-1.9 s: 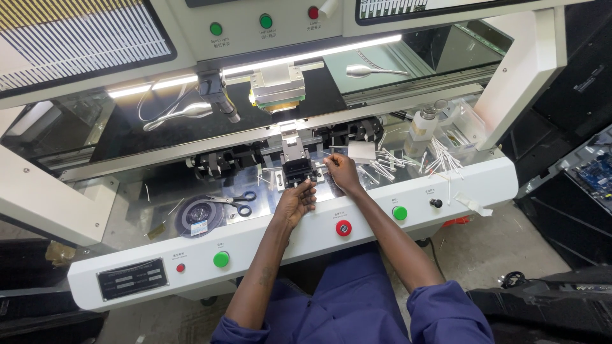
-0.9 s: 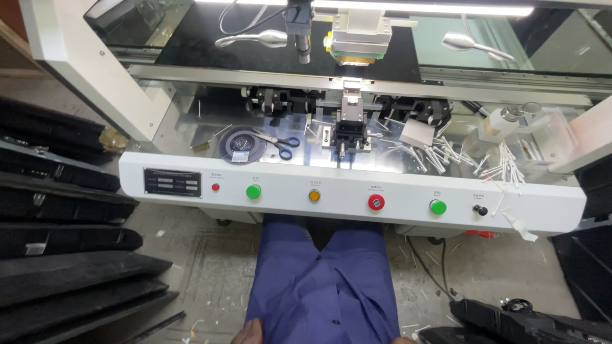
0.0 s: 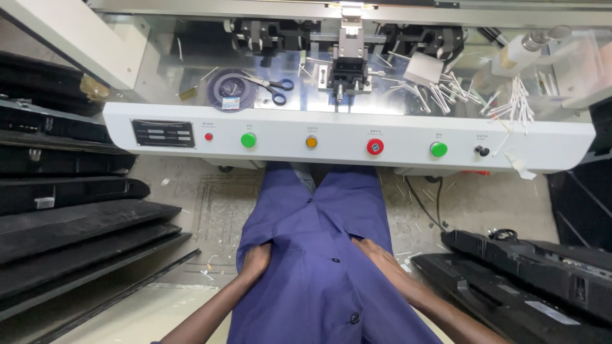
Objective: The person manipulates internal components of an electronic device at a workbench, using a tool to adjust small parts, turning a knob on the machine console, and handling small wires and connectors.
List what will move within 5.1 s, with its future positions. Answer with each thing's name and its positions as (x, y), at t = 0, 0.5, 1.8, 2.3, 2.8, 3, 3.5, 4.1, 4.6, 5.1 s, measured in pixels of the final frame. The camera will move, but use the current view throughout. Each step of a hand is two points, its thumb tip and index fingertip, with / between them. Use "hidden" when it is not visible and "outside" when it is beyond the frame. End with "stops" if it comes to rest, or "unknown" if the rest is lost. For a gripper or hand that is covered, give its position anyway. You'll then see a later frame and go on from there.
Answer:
silver horizontal micrometer knob: (378, 74) (378, 74) (378, 74) (378, 74) (378, 74) (378, 74) (378, 74) (398, 77) stops
short silver adjustment screw: (358, 86) (358, 86) (358, 86) (358, 86) (358, 86) (358, 86) (358, 86) (358, 86) (377, 88) (380, 91)
small white case: hidden hidden (357, 210) (560, 95) hidden hidden hidden hidden hidden hidden
left hand: (276, 238)/(275, 252) (268, 256)/(264, 266) (350, 200)/(365, 199) (412, 220)/(415, 202) (370, 214)/(377, 196) (370, 203)/(376, 184) (349, 135)/(347, 132) (371, 99)/(375, 105) (379, 94)/(385, 100) (381, 95)/(386, 101)
right hand: (352, 263)/(349, 237) (353, 251)/(351, 239) (356, 233)/(354, 215) (543, 104)/(544, 102) (578, 22)/(582, 28) (588, 23)/outside (468, 87)/(460, 86) (416, 67)/(408, 70) (412, 65)/(403, 74) (411, 68)/(403, 77)

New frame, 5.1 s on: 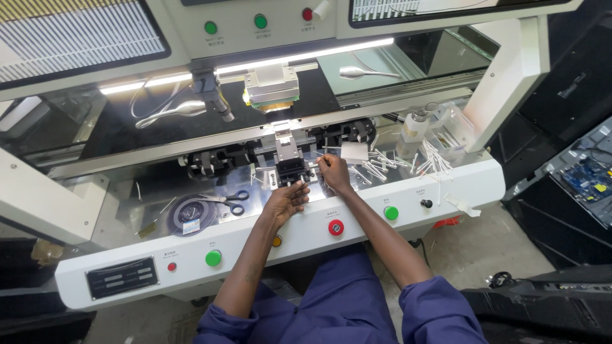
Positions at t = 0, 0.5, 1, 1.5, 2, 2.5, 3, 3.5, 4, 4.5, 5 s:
left hand: (302, 182)/(308, 185) (303, 181)/(308, 184) (293, 196)/(293, 197) (305, 295)/(306, 291) (299, 290)/(302, 293) stops
right hand: (317, 159)/(315, 166) (318, 162)/(315, 166) (325, 162)/(323, 162) (295, 189)/(295, 192) (289, 187)/(287, 198) stops

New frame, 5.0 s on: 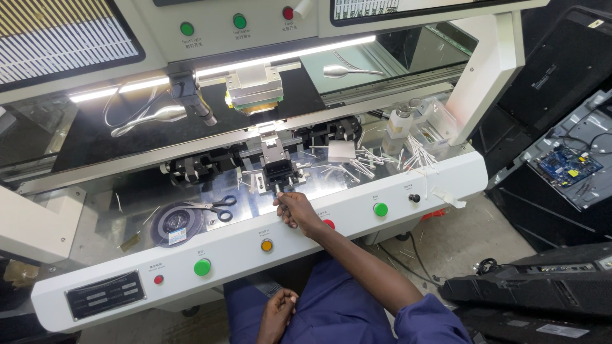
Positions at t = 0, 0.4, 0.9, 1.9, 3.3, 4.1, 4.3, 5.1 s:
left hand: (294, 296)/(297, 300) (295, 296)/(298, 300) (295, 295)/(298, 298) (294, 296)/(298, 299) (293, 296)/(296, 300) (292, 294)/(294, 296) (292, 294)/(295, 296) (285, 205)/(288, 204)
right hand: (279, 192)/(275, 205) (278, 192)/(275, 205) (277, 192)/(275, 204) (276, 193)/(275, 203) (277, 192)/(270, 204) (276, 192)/(269, 202) (277, 191)/(271, 201) (312, 165)/(309, 165)

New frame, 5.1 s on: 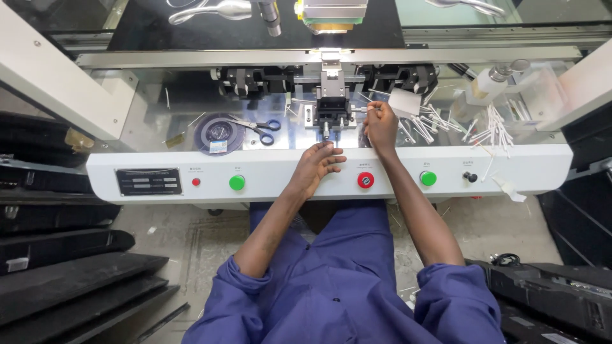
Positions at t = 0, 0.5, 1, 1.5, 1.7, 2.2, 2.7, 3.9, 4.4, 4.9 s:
silver horizontal micrometer knob: (364, 110) (362, 110) (359, 109) (353, 106) stops
left hand: (331, 144)/(333, 144) (340, 128)/(347, 132) (341, 124)/(346, 131) (338, 116)/(341, 122) stops
right hand: (370, 107)/(367, 106) (367, 102)/(362, 107) (364, 102)/(360, 106) (356, 102)/(350, 107) (357, 100)/(352, 105) (356, 99)/(350, 105) stops

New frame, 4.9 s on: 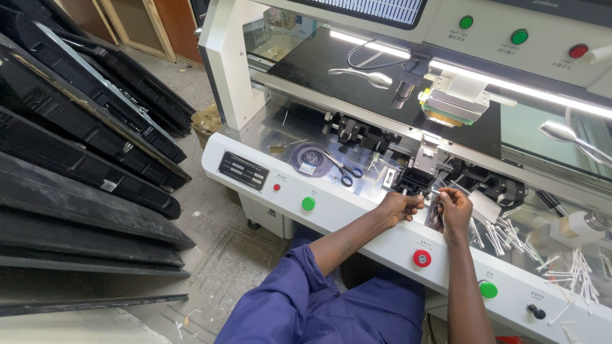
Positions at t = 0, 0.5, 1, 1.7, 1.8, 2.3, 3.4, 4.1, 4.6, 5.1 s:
silver horizontal micrometer knob: (438, 192) (438, 192) (438, 192) (439, 192) (440, 193) (440, 193) (453, 195) (450, 194) stops
right hand: (442, 191)/(440, 189) (441, 192)/(441, 189) (441, 192)/(440, 189) (445, 188)/(438, 190) (444, 188)/(438, 190) (445, 188)/(439, 190) (457, 190)/(452, 192) (455, 190)/(450, 192) (451, 190)/(444, 190) (453, 189)/(447, 189)

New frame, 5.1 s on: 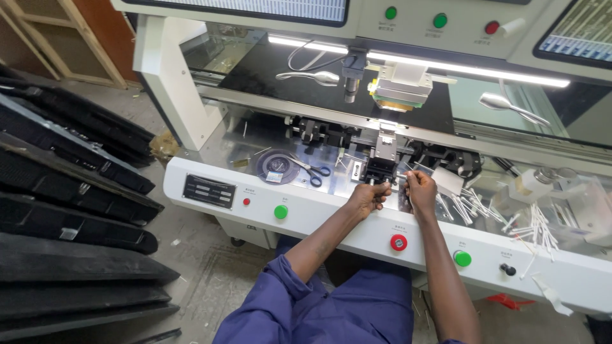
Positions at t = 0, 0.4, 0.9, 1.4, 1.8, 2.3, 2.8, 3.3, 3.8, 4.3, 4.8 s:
left hand: (391, 183)/(391, 188) (390, 186)/(391, 190) (387, 186)/(388, 190) (385, 188)/(387, 191) (365, 223)/(365, 220) (334, 225)/(333, 224) (333, 222)/(332, 218) (334, 221)/(332, 218) (352, 211)/(344, 199) (373, 188)/(365, 182) (374, 187)/(368, 185)

